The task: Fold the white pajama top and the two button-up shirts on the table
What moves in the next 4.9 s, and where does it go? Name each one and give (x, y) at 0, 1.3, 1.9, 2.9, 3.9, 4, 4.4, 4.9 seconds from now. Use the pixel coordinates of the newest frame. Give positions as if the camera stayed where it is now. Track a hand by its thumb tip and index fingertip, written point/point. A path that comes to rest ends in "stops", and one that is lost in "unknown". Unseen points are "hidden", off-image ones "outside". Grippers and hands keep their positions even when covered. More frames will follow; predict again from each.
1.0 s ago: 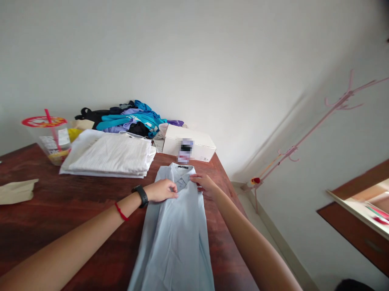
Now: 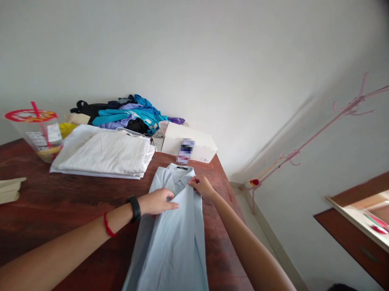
light blue button-up shirt: (172, 231) (172, 237) (171, 243) stops
left hand: (182, 206)/(169, 206) (188, 221)/(192, 201) (187, 214)/(190, 197) (185, 208)/(191, 198) stops
right hand: (189, 183)/(190, 186) (184, 189)/(181, 180) (189, 191)/(189, 180) (191, 198)/(189, 188) (189, 201)/(188, 190) stops

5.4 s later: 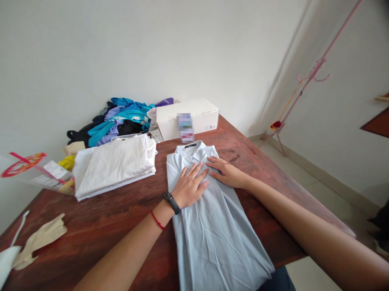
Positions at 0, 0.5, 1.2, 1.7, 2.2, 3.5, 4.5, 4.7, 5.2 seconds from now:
left hand: (208, 183)/(209, 170) (207, 183)/(208, 169) (207, 182)/(208, 170) (208, 182)/(208, 170) (210, 185)/(208, 171) (222, 205)/(222, 184) (221, 206)/(222, 186) (220, 207)/(222, 188) (219, 204)/(222, 188)
right hand: (209, 173)/(203, 163) (210, 174)/(203, 163) (211, 175)/(204, 164) (212, 176)/(205, 165) (211, 174)/(205, 164) (216, 162)/(211, 157) (220, 158)/(215, 156) (219, 162)/(218, 162) (271, 265)/(272, 267)

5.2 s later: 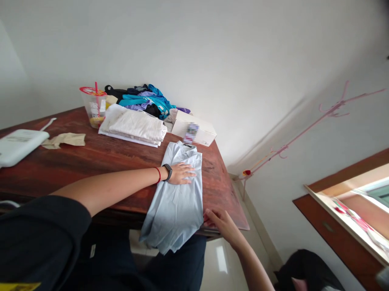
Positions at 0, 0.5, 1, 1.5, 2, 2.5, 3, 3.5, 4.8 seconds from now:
light blue button-up shirt: (177, 196) (176, 197) (175, 204) (182, 196) (183, 190) (186, 191) (181, 193) (182, 204) (175, 197)
left hand: (190, 182)/(196, 176) (190, 182)/(196, 175) (191, 181)/(197, 175) (179, 167)/(189, 171) (150, 178)/(173, 166) (172, 179)/(188, 178) (183, 178)/(196, 168) (171, 218)/(198, 205) unknown
right hand: (206, 208)/(204, 217) (197, 246)/(187, 235) (200, 243)/(188, 227) (217, 196)/(200, 184) (206, 178)/(191, 169) (216, 177)/(200, 167) (231, 185)/(223, 169) (216, 231)/(212, 207) (202, 197)/(195, 199)

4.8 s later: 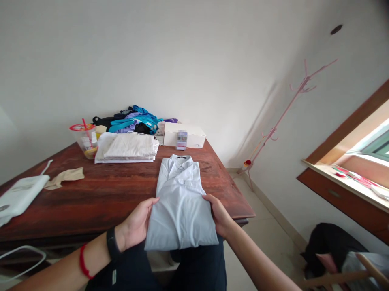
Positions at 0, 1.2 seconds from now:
light blue button-up shirt: (181, 205) (181, 191)
right hand: (202, 197)/(196, 201) (195, 175)/(194, 173)

